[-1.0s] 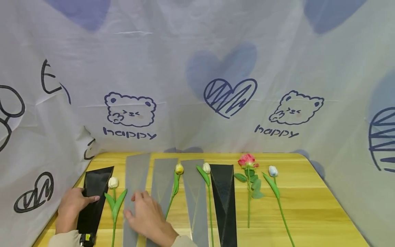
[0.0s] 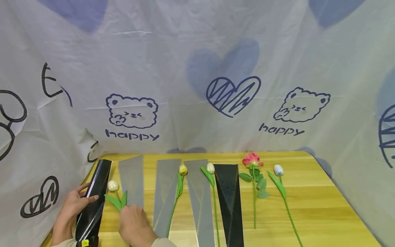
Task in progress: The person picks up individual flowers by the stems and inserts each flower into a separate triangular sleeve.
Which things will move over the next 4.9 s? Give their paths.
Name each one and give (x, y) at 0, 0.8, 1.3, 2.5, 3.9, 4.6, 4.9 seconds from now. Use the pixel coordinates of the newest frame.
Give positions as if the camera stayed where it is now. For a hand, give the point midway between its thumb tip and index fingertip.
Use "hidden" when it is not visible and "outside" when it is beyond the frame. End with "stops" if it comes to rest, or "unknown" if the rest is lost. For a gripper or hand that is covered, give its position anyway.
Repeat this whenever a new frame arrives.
black triangular sleeve: (92, 209) (141, 198) (171, 196) (183, 192) (193, 200) stops
white tulip: (122, 209) (192, 173) (224, 160) (231, 162) (251, 140) (248, 141) (234, 146)
left hand: (98, 187) (149, 172) (173, 171) (178, 163) (200, 180) (205, 179) (204, 177)
right hand: (129, 218) (192, 175) (221, 163) (227, 163) (243, 145) (238, 147) (226, 151)

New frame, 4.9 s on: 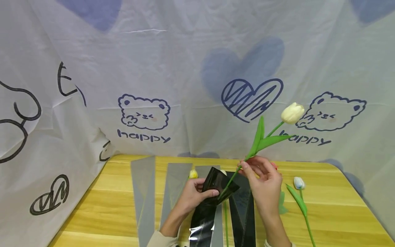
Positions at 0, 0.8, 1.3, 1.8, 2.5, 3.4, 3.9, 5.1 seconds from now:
black triangular sleeve: (205, 211) (208, 211) (202, 212) (199, 214) (206, 213) (213, 215) (219, 211) (213, 213)
white tulip: (251, 155) (239, 161) (242, 173) (241, 174) (225, 186) (222, 193) (220, 198) (217, 195)
left hand: (215, 185) (217, 183) (215, 188) (215, 187) (220, 188) (223, 183) (231, 201) (227, 192)
right hand: (241, 160) (230, 164) (263, 153) (265, 152) (242, 160) (235, 165) (236, 164) (238, 151)

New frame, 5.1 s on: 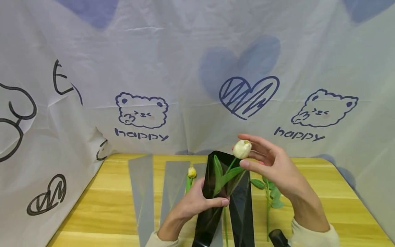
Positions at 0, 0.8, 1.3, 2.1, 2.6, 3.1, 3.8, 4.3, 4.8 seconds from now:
black triangular sleeve: (213, 209) (209, 210) (210, 209) (212, 199) (221, 192) (191, 187) (117, 213) (115, 211) (114, 210)
white tulip: (217, 191) (211, 193) (210, 192) (213, 181) (217, 188) (188, 180) (116, 198) (116, 193) (115, 198)
yellow tulip: (188, 189) (188, 189) (188, 189) (188, 189) (188, 189) (188, 189) (188, 189) (188, 189) (192, 197)
left hand: (226, 188) (225, 185) (226, 183) (224, 170) (220, 185) (191, 185) (119, 201) (116, 186) (151, 181)
right hand: (237, 147) (236, 152) (233, 154) (239, 144) (239, 145) (244, 144) (212, 169) (188, 196) (183, 201)

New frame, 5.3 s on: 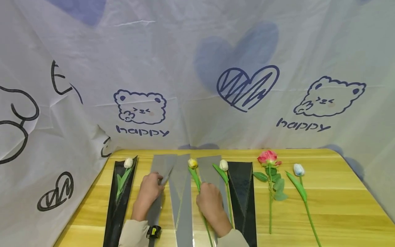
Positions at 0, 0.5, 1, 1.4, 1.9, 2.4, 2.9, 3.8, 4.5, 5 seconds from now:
translucent gray triangular sleeve: (159, 200) (166, 201) (171, 195) (173, 194) (172, 193) (181, 193) (176, 195) (184, 196) (192, 197) (192, 199)
yellow tulip: (199, 189) (205, 189) (218, 176) (242, 169) (251, 168) (248, 168) (246, 169) (247, 163) (255, 147) (260, 140)
left hand: (164, 179) (164, 170) (173, 164) (168, 160) (168, 165) (174, 160) (175, 167) (182, 167) (197, 176) (199, 177)
right hand: (200, 192) (206, 188) (216, 174) (238, 167) (247, 167) (244, 167) (243, 168) (243, 161) (250, 147) (253, 143)

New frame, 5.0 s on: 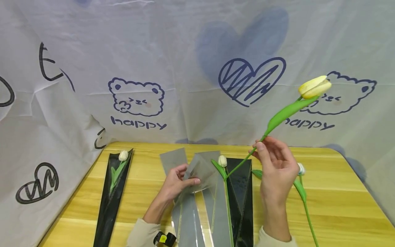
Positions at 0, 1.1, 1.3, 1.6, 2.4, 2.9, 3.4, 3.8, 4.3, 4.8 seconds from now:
translucent gray triangular sleeve: (188, 198) (189, 197) (189, 197) (189, 196) (192, 189) (200, 191) (197, 191) (199, 190) (197, 192) (197, 193)
yellow tulip: (264, 137) (256, 135) (256, 134) (245, 137) (238, 140) (231, 145) (228, 149) (227, 153) (231, 162) (231, 164)
left hand: (197, 174) (197, 173) (197, 173) (197, 172) (202, 160) (211, 165) (216, 164) (214, 167) (214, 173) (216, 172)
right hand: (256, 141) (248, 137) (247, 138) (238, 140) (231, 143) (228, 147) (223, 153) (236, 141) (255, 138) (253, 140)

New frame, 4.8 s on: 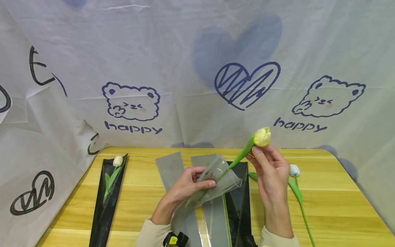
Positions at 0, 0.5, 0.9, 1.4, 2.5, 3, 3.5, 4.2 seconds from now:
translucent gray triangular sleeve: (195, 198) (197, 197) (198, 198) (198, 199) (209, 190) (213, 184) (212, 182) (208, 186)
yellow tulip: (229, 168) (220, 172) (218, 174) (215, 175) (220, 180) (226, 175) (223, 174) (213, 178)
left hand: (214, 177) (215, 172) (215, 168) (217, 168) (220, 195) (221, 188) (221, 186) (220, 183)
right hand: (250, 144) (239, 148) (233, 150) (229, 155) (240, 158) (248, 149) (248, 151) (234, 146)

